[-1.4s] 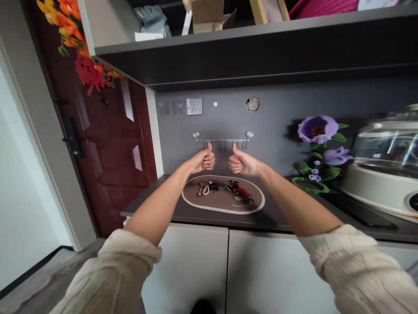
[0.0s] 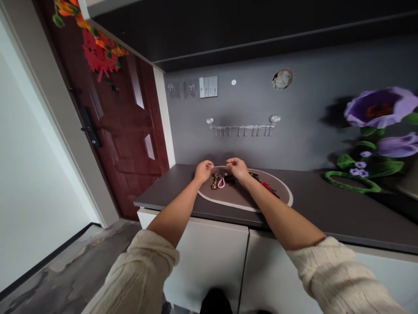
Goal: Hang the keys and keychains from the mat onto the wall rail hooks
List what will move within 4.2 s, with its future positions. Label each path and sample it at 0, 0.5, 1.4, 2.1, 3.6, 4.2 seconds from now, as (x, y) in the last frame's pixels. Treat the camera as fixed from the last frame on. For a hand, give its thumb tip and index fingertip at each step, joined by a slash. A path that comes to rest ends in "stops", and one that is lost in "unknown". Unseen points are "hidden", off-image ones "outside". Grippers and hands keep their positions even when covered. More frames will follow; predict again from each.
keys with brown strap keychain: (215, 181) (215, 181) (214, 177) (218, 174) (220, 161) (213, 145)
left hand: (212, 166)/(214, 165) (213, 172)/(216, 173) (212, 168)/(215, 169) (214, 163)/(217, 163) (208, 155)/(211, 157) (206, 156)/(210, 157)
right hand: (228, 166)/(227, 162) (226, 172)/(223, 171) (225, 172)/(223, 172) (223, 165)/(221, 164) (226, 150)/(224, 152) (221, 135)/(218, 137)

